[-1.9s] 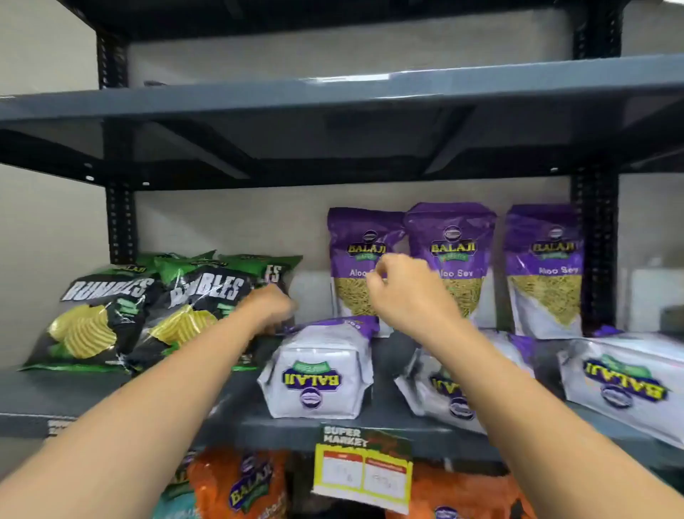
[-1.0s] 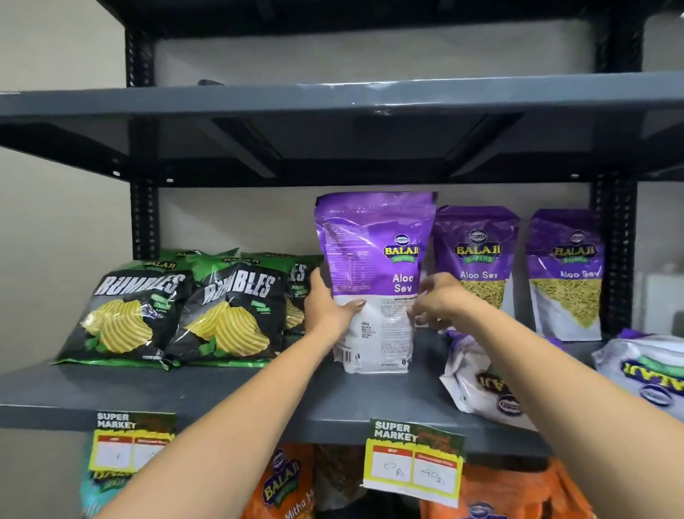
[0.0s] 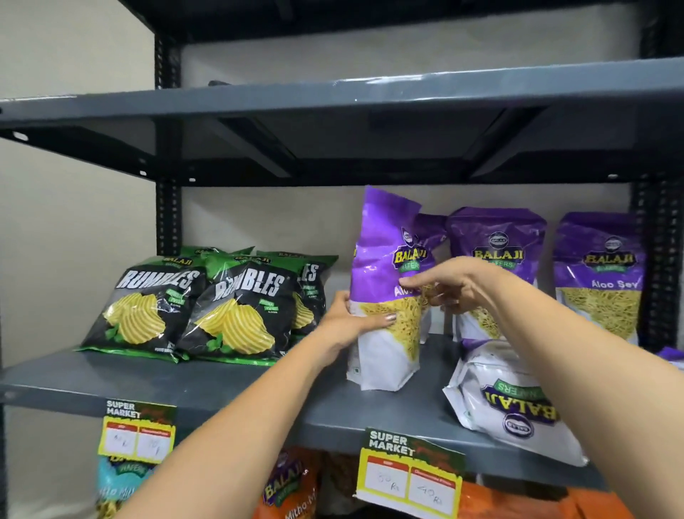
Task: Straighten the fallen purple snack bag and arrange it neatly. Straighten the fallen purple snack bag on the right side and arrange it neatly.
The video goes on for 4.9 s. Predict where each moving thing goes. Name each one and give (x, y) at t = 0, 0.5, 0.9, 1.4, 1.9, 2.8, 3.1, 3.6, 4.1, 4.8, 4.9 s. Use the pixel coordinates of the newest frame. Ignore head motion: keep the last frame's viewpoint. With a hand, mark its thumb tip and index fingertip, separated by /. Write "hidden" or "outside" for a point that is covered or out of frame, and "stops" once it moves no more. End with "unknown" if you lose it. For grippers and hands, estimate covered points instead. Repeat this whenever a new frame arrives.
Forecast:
purple Balaji Aloo Sev bag: (386, 290) (373, 289) (371, 287) (369, 288) (361, 293) stops
purple Balaji Aloo Sev bag: (511, 400) (511, 400) (511, 400) (511, 400) (511, 400) (515, 391) (513, 325) (486, 298) stops
left hand: (399, 324)/(367, 303) (349, 317)/(352, 307) (340, 318)/(342, 310) (371, 355)/(352, 320) (358, 372)/(339, 320) (512, 354)/(501, 364) (520, 355)/(476, 292) (499, 367)/(458, 273) (564, 368)/(499, 324) (496, 297)/(481, 314) (488, 292)/(478, 308)
right hand: (396, 288)/(418, 288) (392, 279)/(411, 268) (393, 266)/(414, 259) (393, 319)/(404, 296) (390, 333)/(405, 305) (536, 353)/(559, 342) (527, 330)/(567, 278) (503, 336)/(541, 283) (536, 309)/(519, 312) (511, 328)/(495, 313) (511, 328)/(502, 308)

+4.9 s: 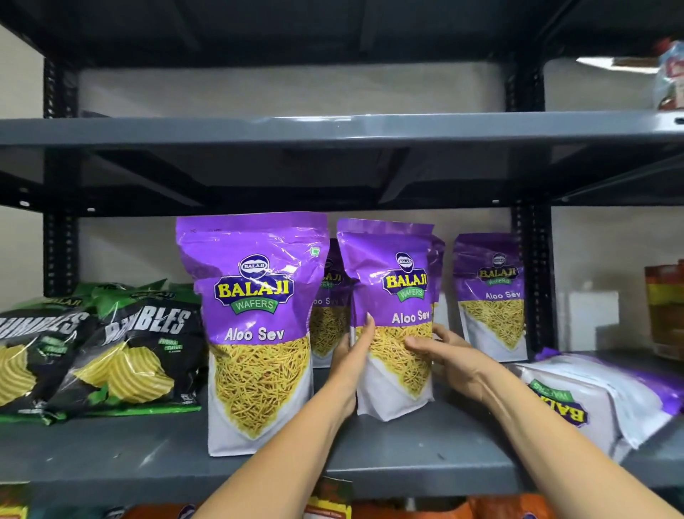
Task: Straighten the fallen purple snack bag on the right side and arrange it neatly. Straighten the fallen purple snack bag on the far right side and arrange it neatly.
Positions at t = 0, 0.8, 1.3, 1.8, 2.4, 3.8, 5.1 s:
purple Balaji Aloo Sev bag: (390, 318) (391, 315) (403, 326) stops
purple Balaji Aloo Sev bag: (591, 401) (591, 401) (591, 401) (591, 401) (588, 393) (549, 310) (550, 312)
left hand: (381, 315)/(381, 328) (408, 336)/(361, 323) (414, 354)/(367, 330) (551, 393)/(552, 353) (563, 372)/(526, 349) (624, 342)/(537, 329) (582, 349)/(524, 333)
right hand: (403, 347)/(403, 327) (400, 371)/(399, 338) (409, 390)/(415, 352) (605, 328)/(610, 328) (622, 380)/(658, 344) (582, 350)/(552, 334) (582, 381)/(567, 342)

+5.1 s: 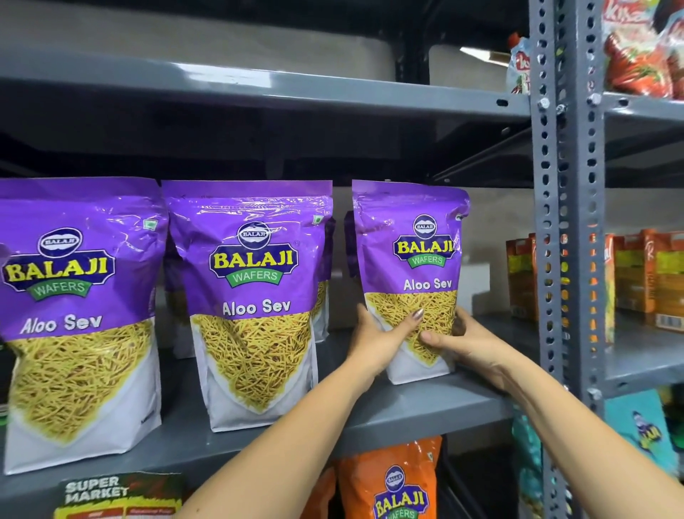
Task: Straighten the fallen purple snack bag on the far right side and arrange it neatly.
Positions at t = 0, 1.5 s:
left hand: (428, 313)/(390, 303) (281, 338)/(218, 315)
right hand: (423, 342)/(427, 308) (280, 367)/(314, 309)

